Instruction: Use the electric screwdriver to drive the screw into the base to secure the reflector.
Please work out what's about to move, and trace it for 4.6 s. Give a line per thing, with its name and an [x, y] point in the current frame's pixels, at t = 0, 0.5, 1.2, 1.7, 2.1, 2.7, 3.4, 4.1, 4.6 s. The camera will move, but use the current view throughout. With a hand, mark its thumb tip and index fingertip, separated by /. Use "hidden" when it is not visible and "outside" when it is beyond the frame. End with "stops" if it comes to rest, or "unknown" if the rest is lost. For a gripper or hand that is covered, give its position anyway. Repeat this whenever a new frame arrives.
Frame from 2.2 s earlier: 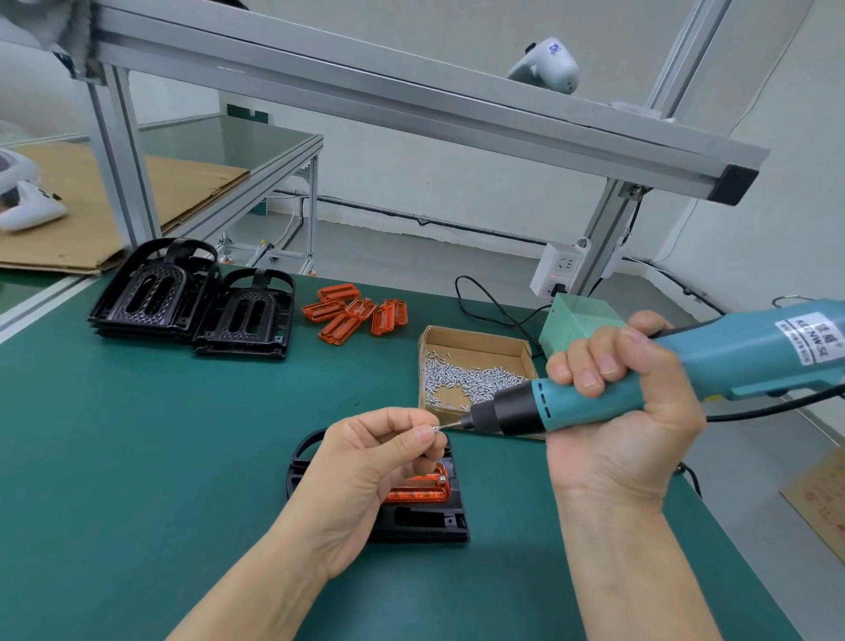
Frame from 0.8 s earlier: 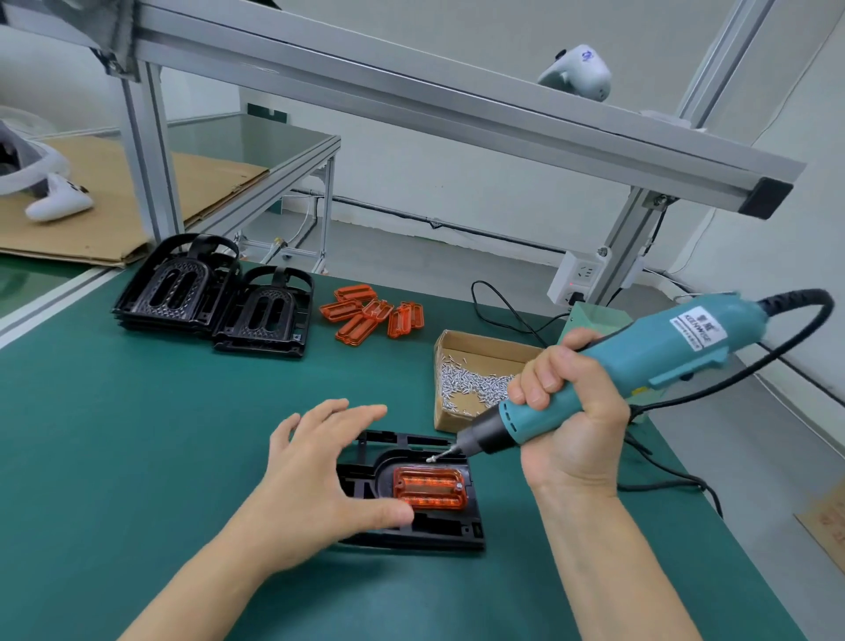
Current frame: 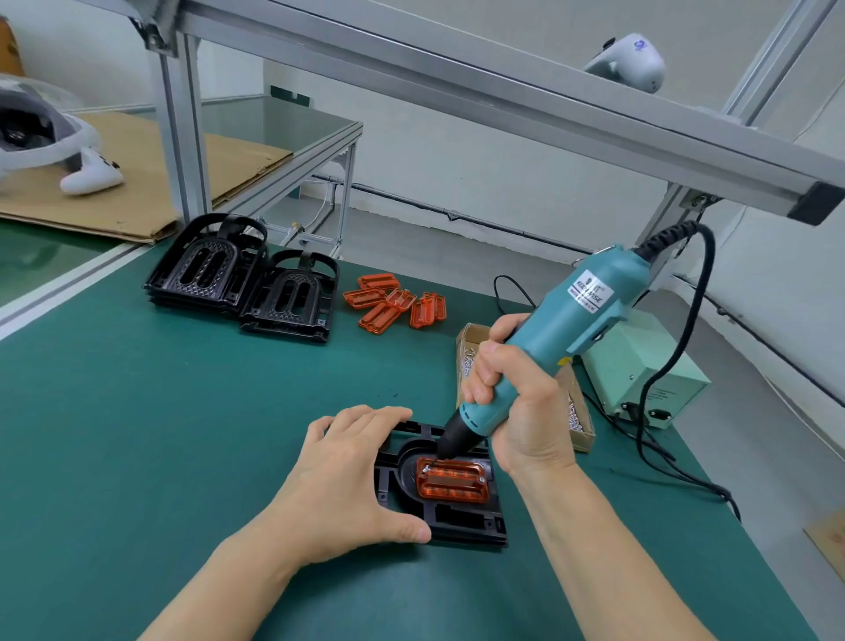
teal electric screwdriver: [549, 344] [492, 327] [489, 326] [505, 335] [514, 342] [511, 346] [512, 339] [749, 357] [834, 456]
right hand: [476, 353]/[494, 340] [429, 351]/[442, 337] [426, 365]/[440, 325] [433, 366]/[453, 334] [439, 369]/[459, 346] [434, 378]/[450, 350] [436, 361]/[448, 331] [675, 323]/[698, 346] [780, 400]/[797, 433]

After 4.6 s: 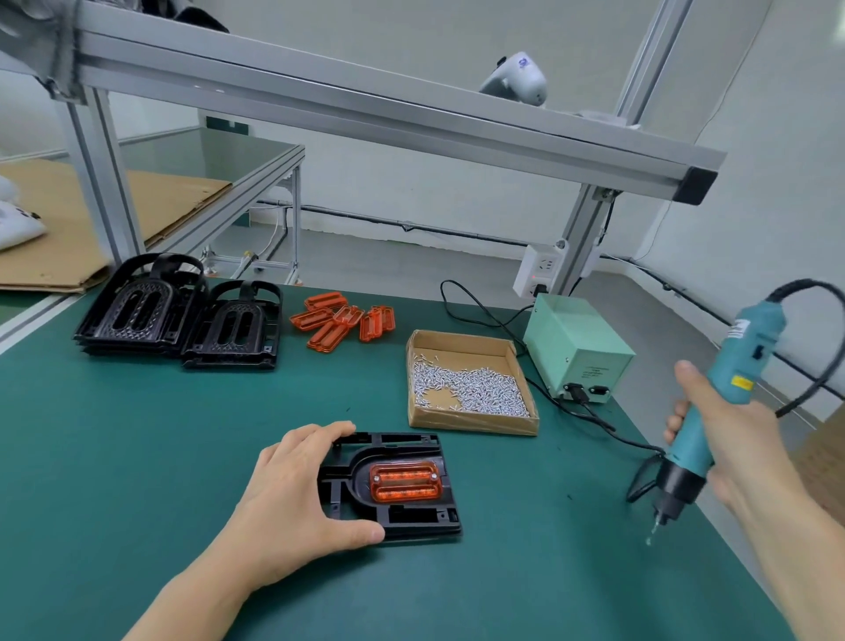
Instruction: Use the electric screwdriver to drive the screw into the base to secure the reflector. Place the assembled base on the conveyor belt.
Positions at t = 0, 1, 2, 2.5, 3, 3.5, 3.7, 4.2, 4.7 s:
teal electric screwdriver: [720, 403] [611, 479] [592, 485] [584, 474] [584, 474] [584, 474] [584, 474] hidden hidden
black base with orange reflector: [378, 486] [378, 486] [378, 486] [370, 488] [362, 483] [270, 445] [201, 434] outside outside
left hand: [378, 539]/[357, 418] [382, 540]/[358, 419] [381, 538]/[356, 417] [379, 524]/[362, 406] [306, 481]/[258, 443] [275, 458]/[180, 407] [179, 447]/[92, 401] outside outside
right hand: [678, 362]/[695, 388] [560, 441]/[603, 466] [546, 443]/[578, 450] [385, 448]/[365, 413] [388, 447]/[382, 413] [304, 431]/[309, 391] [238, 415]/[244, 370] outside outside

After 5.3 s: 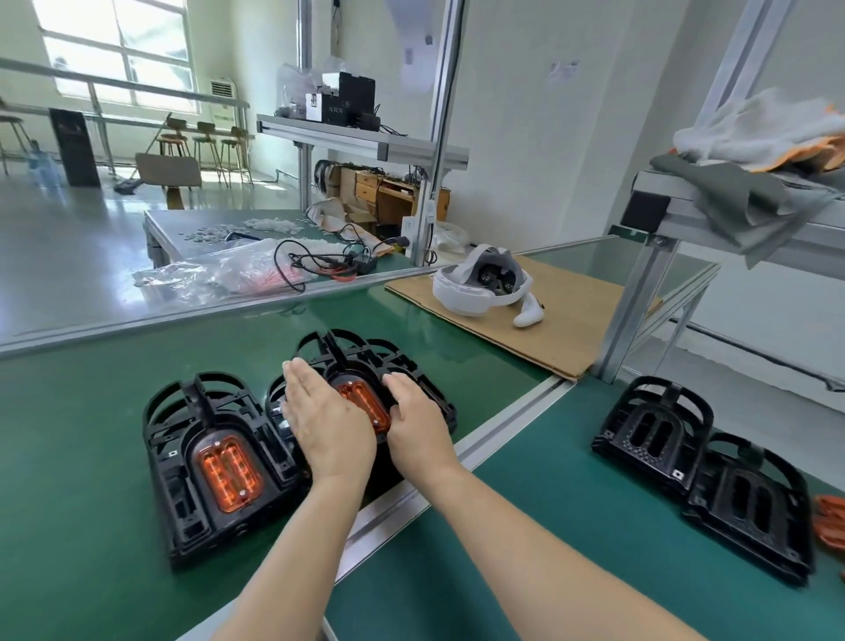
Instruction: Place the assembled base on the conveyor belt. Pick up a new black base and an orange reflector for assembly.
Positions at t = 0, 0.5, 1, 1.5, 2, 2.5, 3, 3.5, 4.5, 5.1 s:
black base with orange reflector: [353, 394] [318, 411] [323, 415] [318, 432] [318, 432] [318, 432] [318, 432] [318, 432] hidden hidden
black plastic base: [654, 431] [654, 431] [654, 431] [654, 431] [654, 431] [654, 431] [662, 430] [692, 437] outside outside
left hand: [323, 406]/[281, 359] [289, 420]/[247, 365] [301, 404]/[268, 360] [344, 391]/[314, 350] [505, 438]/[500, 408] [631, 459]/[605, 412] [621, 434]/[608, 411] [639, 442]/[629, 412] outside outside
right hand: [396, 405]/[380, 384] [355, 426]/[346, 420] [357, 424]/[350, 394] [379, 425]/[383, 385] [587, 491]/[601, 456] [698, 505]/[716, 471] [684, 487]/[691, 477] [745, 508]/[727, 507] outside outside

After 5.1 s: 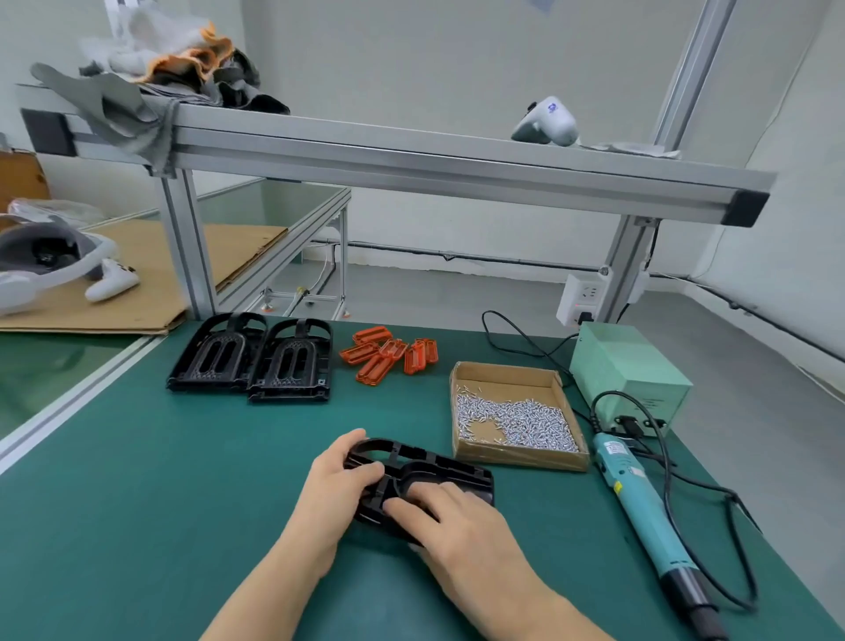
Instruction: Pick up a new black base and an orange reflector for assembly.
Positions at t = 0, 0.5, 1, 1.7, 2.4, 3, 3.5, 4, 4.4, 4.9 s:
black plastic base: [420, 489] [402, 499] [412, 497] [412, 497] [412, 497] [414, 503] [421, 503] [427, 525] [429, 533] [429, 533]
orange reflector: [429, 352] [429, 352] [429, 352] [435, 358] [458, 435] [445, 478] [441, 494] [452, 517] [456, 523] [455, 523]
left hand: [377, 469]/[372, 429] [367, 467]/[371, 432] [362, 459]/[366, 428] [361, 458]/[367, 426] [377, 445]/[384, 415] [395, 480]/[414, 432] [429, 490]/[438, 449] [441, 515]/[444, 479] [445, 522]/[452, 493] [485, 427]/[492, 419]
right hand: [413, 569]/[387, 521] [387, 496]/[382, 471] [416, 364]/[414, 356] [441, 353]/[425, 369] [475, 450]/[469, 441] [465, 475]/[452, 462] [453, 478]/[450, 472] [477, 514]/[472, 498] [558, 476]/[558, 447] [616, 502]/[648, 481]

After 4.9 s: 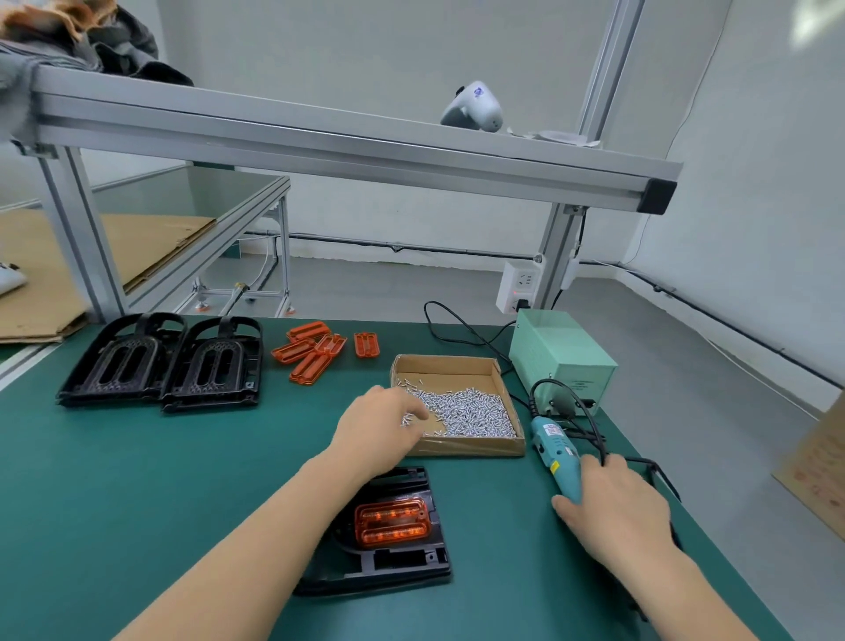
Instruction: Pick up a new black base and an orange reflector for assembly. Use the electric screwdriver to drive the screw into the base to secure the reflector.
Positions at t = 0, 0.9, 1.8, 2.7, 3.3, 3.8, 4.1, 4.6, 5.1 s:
teal electric screwdriver: [585, 496] [596, 451] [609, 398] [601, 391] [596, 370] [590, 377] [594, 391] [579, 377] [504, 383]
small silver screw: hidden hidden [427, 389] [402, 419] [405, 456] [407, 457] [414, 459] [420, 477] [411, 511]
left hand: [422, 420]/[430, 411] [421, 420]/[425, 426] [419, 393]/[427, 382] [396, 429]/[398, 411] [400, 465]/[394, 445] [404, 469]/[393, 451] [410, 471]/[396, 455] [379, 452]/[377, 425] [428, 545]/[421, 518]
right hand: [550, 482]/[579, 459] [564, 473]/[560, 446] [556, 400]/[580, 388] [554, 383]/[576, 373] [555, 345]/[572, 350] [551, 348]/[570, 355] [551, 366]/[567, 368] [533, 365]/[551, 361] [457, 393]/[474, 383]

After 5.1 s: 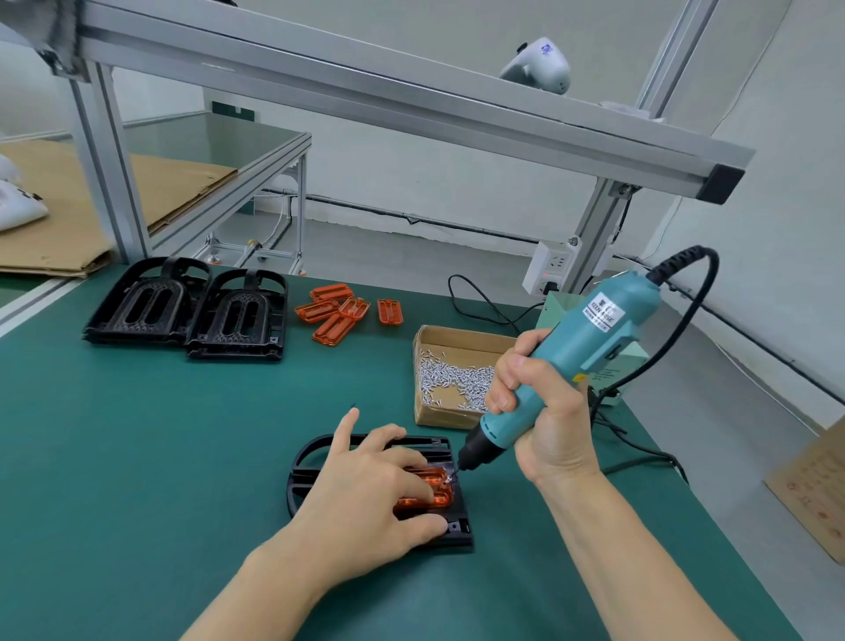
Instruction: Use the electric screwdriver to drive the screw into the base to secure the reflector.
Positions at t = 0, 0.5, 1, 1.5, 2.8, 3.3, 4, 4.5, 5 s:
teal electric screwdriver: [568, 359] [522, 345] [461, 342] [479, 340] [492, 339] [515, 348] [503, 356] [610, 295] [665, 376]
left hand: [454, 514]/[444, 488] [454, 516]/[445, 489] [450, 513]/[447, 487] [449, 510]/[448, 485] [422, 537]/[406, 420] [420, 540]/[410, 425] [421, 542]/[420, 475] [423, 546]/[418, 477] [438, 503]/[429, 456]
right hand: [504, 366]/[521, 359] [465, 366]/[478, 358] [413, 373]/[421, 365] [429, 368]/[436, 357] [440, 351]/[444, 340] [455, 362]/[471, 364] [441, 390]/[441, 372] [537, 295]/[558, 281] [601, 340]/[624, 344]

